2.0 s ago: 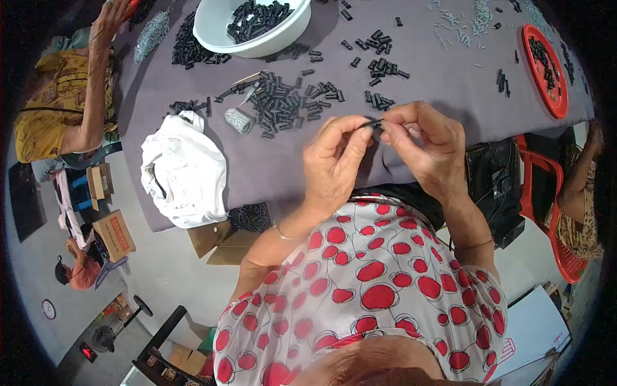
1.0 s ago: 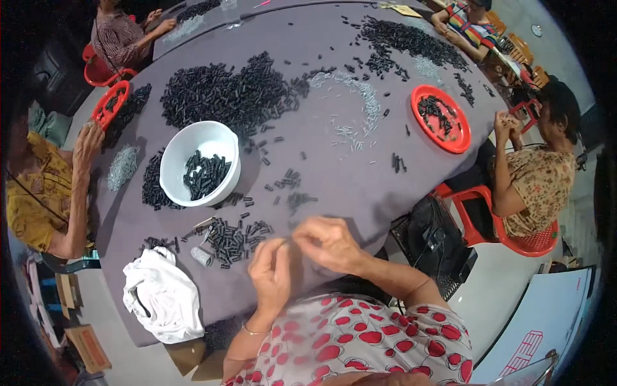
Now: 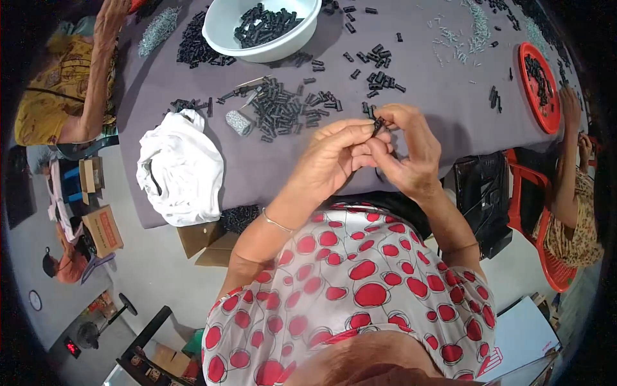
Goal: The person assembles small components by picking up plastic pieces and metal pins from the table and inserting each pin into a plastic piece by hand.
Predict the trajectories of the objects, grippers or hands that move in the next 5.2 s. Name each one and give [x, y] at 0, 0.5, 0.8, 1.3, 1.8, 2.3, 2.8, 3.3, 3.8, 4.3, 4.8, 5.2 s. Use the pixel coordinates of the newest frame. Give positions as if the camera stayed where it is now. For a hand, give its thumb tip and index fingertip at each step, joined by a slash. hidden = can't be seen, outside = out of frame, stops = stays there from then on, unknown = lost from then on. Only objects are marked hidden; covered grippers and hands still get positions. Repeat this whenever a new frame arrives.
black plastic barrel piece: hidden hidden hidden hidden hidden hidden hidden hidden [390, 85] [390, 84] [381, 81] [362, 117]
left hand: [360, 126]/[377, 126] [370, 129]/[380, 127] [371, 127]/[376, 128] [367, 127]/[370, 129] [360, 124]/[366, 124] [355, 125]/[359, 126] [368, 139]/[370, 139] [365, 138]/[368, 134] [279, 71]/[275, 65] [262, 39]/[254, 29] [340, 112]/[341, 103] [351, 117]/[359, 109]
right hand: [378, 137]/[383, 113] [379, 136]/[384, 115] [372, 141]/[381, 116] [369, 144]/[376, 118] [368, 137]/[379, 123] [369, 135]/[384, 122] [371, 142]/[377, 127] [393, 92]/[391, 77] [403, 95]/[401, 86] [383, 83]/[387, 78] [380, 90]/[379, 75] [370, 117]/[369, 110]

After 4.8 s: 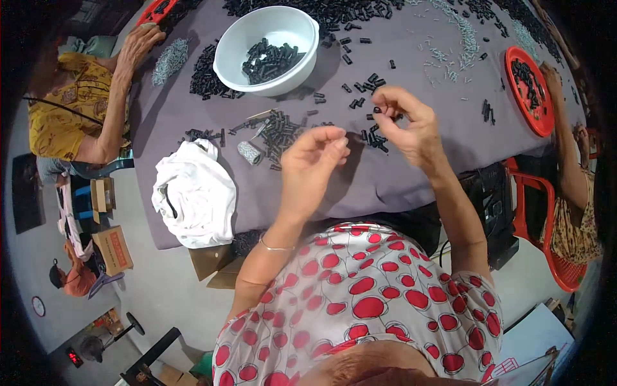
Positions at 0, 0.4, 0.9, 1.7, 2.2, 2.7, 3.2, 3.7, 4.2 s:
black plastic barrel piece: [377, 110] [361, 145] [366, 169] [361, 161] [360, 154] [362, 154] [361, 162] [352, 171] [356, 165]
small metal pin: hidden hidden hidden hidden [409, 104] [379, 146] [363, 155] [353, 170] [357, 164]
left hand: [341, 142]/[341, 133] [350, 146]/[358, 138] [352, 169]/[360, 163] [354, 163]/[356, 156] [353, 160]/[356, 152] [352, 158]/[357, 151] [356, 166]/[360, 157] [342, 171]/[351, 164] [346, 167]/[356, 162]
right hand: [376, 118]/[375, 104] [367, 145]/[366, 139] [378, 164]/[379, 153] [430, 97]/[432, 94] [419, 106]/[416, 100] [392, 145]/[391, 136] [380, 159]/[375, 155] [403, 139]/[400, 130] [387, 129]/[384, 123]

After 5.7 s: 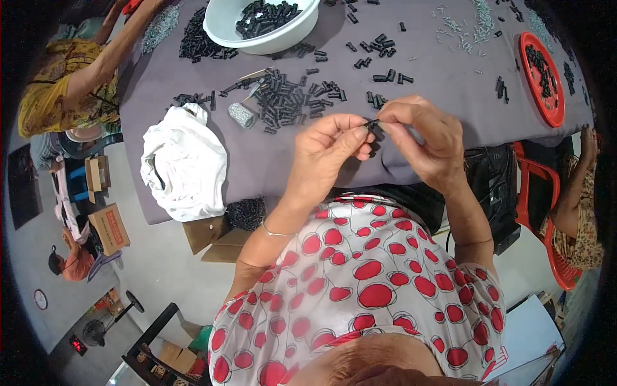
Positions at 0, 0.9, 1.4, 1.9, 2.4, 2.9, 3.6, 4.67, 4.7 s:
black plastic barrel piece: [369, 125] [364, 127] [362, 121] [363, 117] [371, 123] [371, 119] [374, 125] [378, 137] [376, 136]
black plastic plunger piece: [375, 123] [369, 127] [367, 120] [364, 115] [373, 118] hidden hidden hidden hidden
left hand: [358, 130]/[364, 124] [358, 130]/[364, 127] [355, 124]/[363, 122] [351, 119]/[361, 118] [356, 122]/[371, 122] [363, 120]/[369, 121] [354, 120]/[362, 118] [369, 134]/[372, 134] [369, 137]/[372, 135]
right hand: [389, 124]/[389, 117] [380, 128]/[379, 120] [378, 120]/[379, 114] [374, 124]/[373, 111] [375, 130]/[377, 110] [370, 134]/[375, 103] [372, 130]/[381, 115] [373, 139]/[379, 123] [371, 139]/[377, 123]

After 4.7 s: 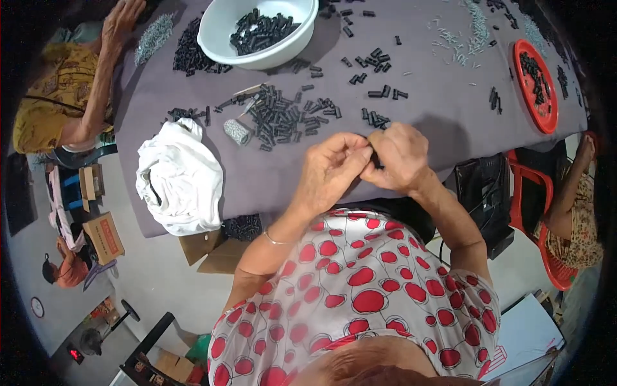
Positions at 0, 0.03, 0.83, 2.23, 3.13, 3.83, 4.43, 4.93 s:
black plastic barrel piece: [373, 152] [371, 151] [320, 96] hidden hidden hidden hidden hidden
black plastic barrel piece: [387, 91] [387, 91] [387, 91] [387, 91] [406, 114] [402, 164] [373, 141] [367, 156]
small metal pin: hidden hidden hidden hidden hidden [421, 91] [415, 90] [372, 146]
left hand: [365, 151]/[367, 150] [364, 153]/[367, 151] [316, 110]/[310, 100] [362, 158]/[361, 149] [360, 154]/[361, 145] [369, 153]/[378, 149] [353, 152]/[355, 140] [358, 157]/[362, 146]
right hand: [368, 153]/[374, 138] [366, 154]/[372, 139] [390, 103]/[392, 87] [417, 83]/[417, 76] [397, 122]/[399, 106] [377, 166]/[386, 146] [420, 93]/[421, 90] [384, 155]/[382, 144]

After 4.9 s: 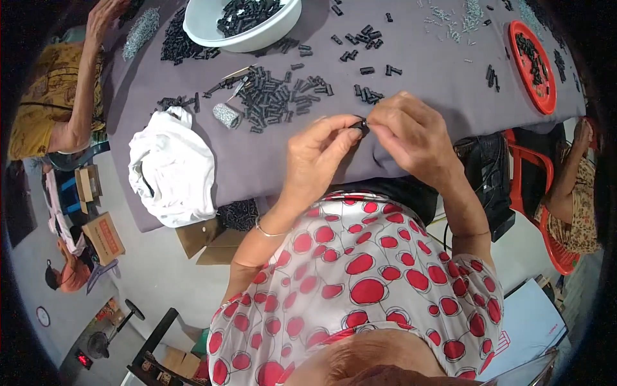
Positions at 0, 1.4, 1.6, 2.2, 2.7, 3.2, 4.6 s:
black plastic plunger piece: [389, 70] [388, 73] [381, 71] [380, 86] [364, 113] stops
left hand: [352, 135]/[355, 124] [343, 139]/[351, 130] [345, 139]/[352, 129] [343, 129]/[350, 119] [349, 128]/[353, 118] [353, 132]/[355, 123] [347, 120]/[361, 119]
right hand: [378, 132]/[375, 119] [398, 82]/[391, 72] [392, 80]/[386, 71] [382, 81]/[380, 77] [373, 114]/[371, 102] [371, 121]/[375, 112] [362, 129]/[369, 108]

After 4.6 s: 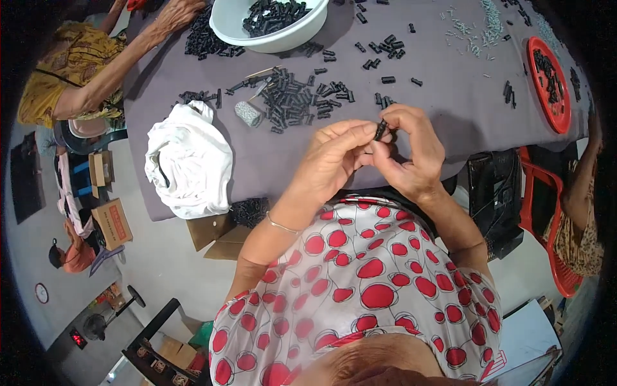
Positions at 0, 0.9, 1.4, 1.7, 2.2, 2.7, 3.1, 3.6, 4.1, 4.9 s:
black plastic barrel piece: [380, 131] [374, 130] [377, 129] [374, 130] [374, 130] [373, 129] [277, 43] hidden hidden hidden
black plastic barrel piece: [388, 80] [388, 80] [388, 80] [388, 80] [388, 80] [388, 80] [388, 80] [393, 91] [382, 128] [369, 123]
left hand: [367, 127]/[380, 127] [366, 132]/[368, 128] [352, 120]/[361, 121] [349, 120]/[360, 123] [369, 142]/[369, 138] [368, 139]/[367, 135] [278, 55]/[272, 49] [321, 70]/[315, 59] [368, 122]/[372, 117] [367, 133]/[366, 123]
right hand: [381, 138]/[389, 117] [370, 149]/[374, 118] [374, 138]/[382, 120] [375, 137]/[382, 121] [372, 144]/[379, 130] [413, 101]/[413, 85] [412, 89]/[411, 78] [397, 104]/[401, 94] [382, 138]/[388, 127] [447, 60]/[447, 44]

